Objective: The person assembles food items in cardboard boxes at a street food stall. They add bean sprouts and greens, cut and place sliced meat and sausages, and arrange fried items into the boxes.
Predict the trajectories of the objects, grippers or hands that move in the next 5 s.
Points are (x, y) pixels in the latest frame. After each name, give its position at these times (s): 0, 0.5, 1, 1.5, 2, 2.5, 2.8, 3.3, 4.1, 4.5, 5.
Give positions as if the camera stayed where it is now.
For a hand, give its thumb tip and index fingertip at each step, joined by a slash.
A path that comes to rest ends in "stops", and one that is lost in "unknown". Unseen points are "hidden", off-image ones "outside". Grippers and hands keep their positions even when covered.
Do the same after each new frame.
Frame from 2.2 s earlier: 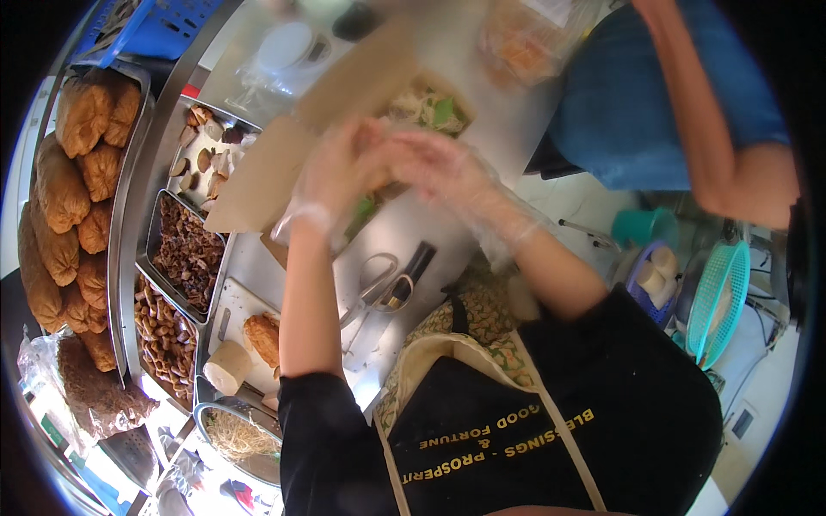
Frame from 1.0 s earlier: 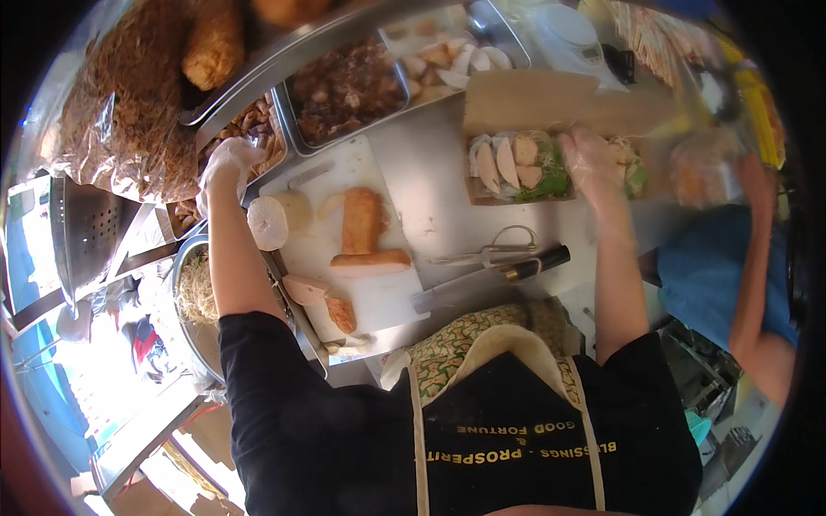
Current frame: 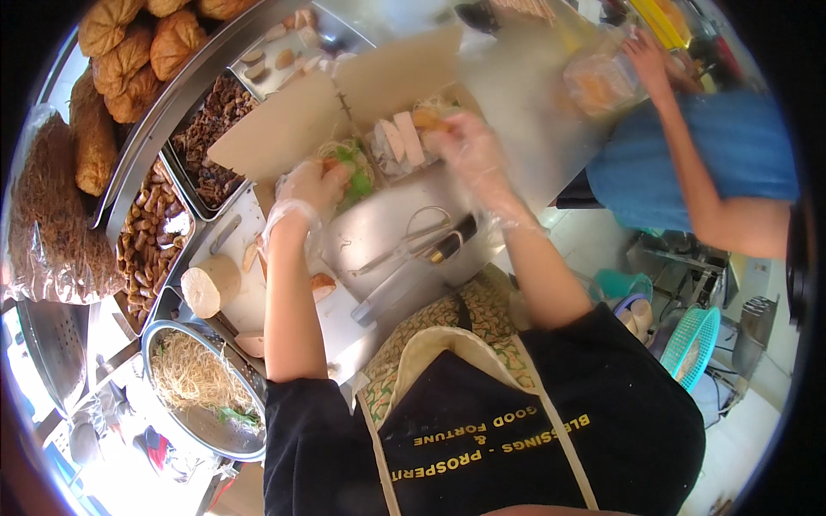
metal kitchen scissors: (408, 244) (408, 244) (406, 243) (407, 271) (389, 260) (370, 265) (364, 264) (384, 251) (382, 257) (305, 234) (195, 176)
left hand: (344, 169)/(336, 177) (340, 176)/(332, 170) (227, 149)/(210, 111) (216, 132)/(207, 105) (183, 148)/(176, 129) (195, 135)/(190, 119) (218, 111)/(215, 99) (222, 141)/(217, 133) (173, 160)/(184, 149) (192, 161)/(187, 146) (178, 183)/(183, 181)
right hand: (428, 137)/(433, 128) (446, 166)/(442, 153) (438, 245)/(421, 228) (436, 281)/(426, 264) (418, 269)/(407, 251) (404, 277)/(391, 252) (399, 277)/(386, 247) (410, 256)/(394, 237) (415, 263)/(400, 244) (330, 247)/(337, 231) (187, 201)/(237, 209)

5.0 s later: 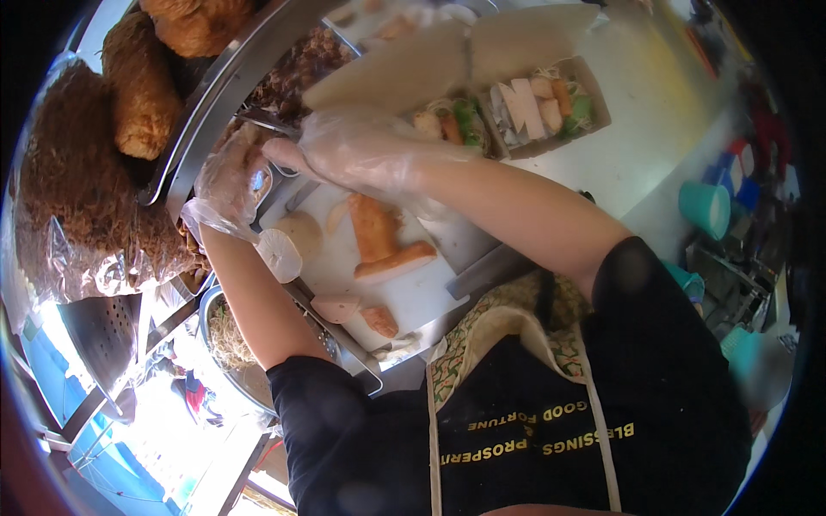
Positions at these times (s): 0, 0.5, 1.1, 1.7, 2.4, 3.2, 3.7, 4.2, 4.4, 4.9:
metal kitchen scissors: (280, 126) (281, 142) (492, 177) (499, 177) (500, 154) (499, 171) (493, 192) (494, 198) (496, 192) (518, 188)
portion of brown braised meat: (250, 137) (242, 151) (452, 127) (466, 132) (470, 122) stops
left hand: (249, 133)/(255, 131) (251, 156)/(245, 134) (452, 151)/(443, 127) (450, 112)/(448, 108) (354, 150)/(348, 126) (268, 106)/(265, 89) (282, 114)/(280, 105) (284, 127)/(285, 121) (278, 129)/(279, 122) (266, 132)/(259, 131)
right hand: (273, 156)/(332, 165) (290, 171)/(348, 180) (493, 205)/(511, 213) (494, 186)/(516, 224) (507, 157)/(514, 195) (513, 187)/(517, 215) (496, 206)/(507, 225) (495, 217)/(510, 234) (501, 207)/(524, 237) (517, 203)/(532, 228)

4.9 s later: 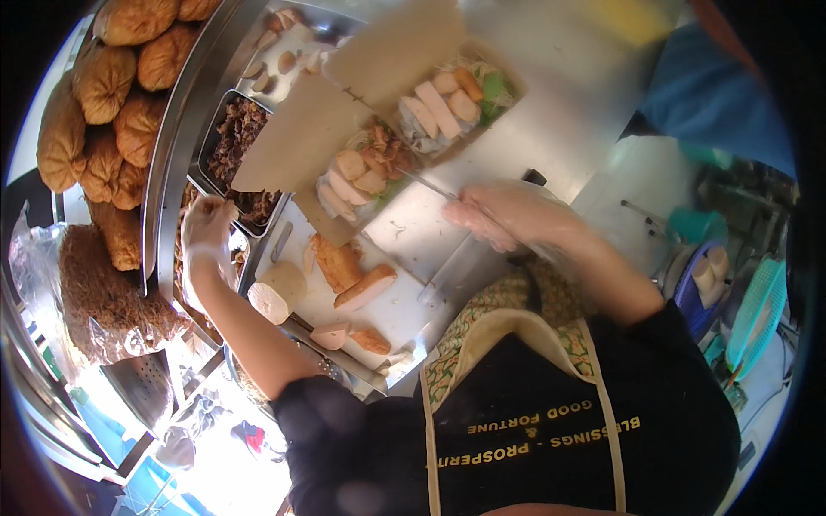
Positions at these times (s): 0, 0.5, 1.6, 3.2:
metal kitchen scissors: (445, 193) (437, 179) (351, 214) (279, 209)
portion of brown braised meat: (222, 204) (347, 136) (292, 242) (253, 214)
left hand: (234, 204)/(229, 204) (365, 140)/(363, 140) (304, 250)/(303, 232) (264, 245)/(257, 216)
right hand: (443, 210)/(475, 226) (438, 181)/(471, 226) (373, 240)/(380, 192) (294, 237)/(311, 192)

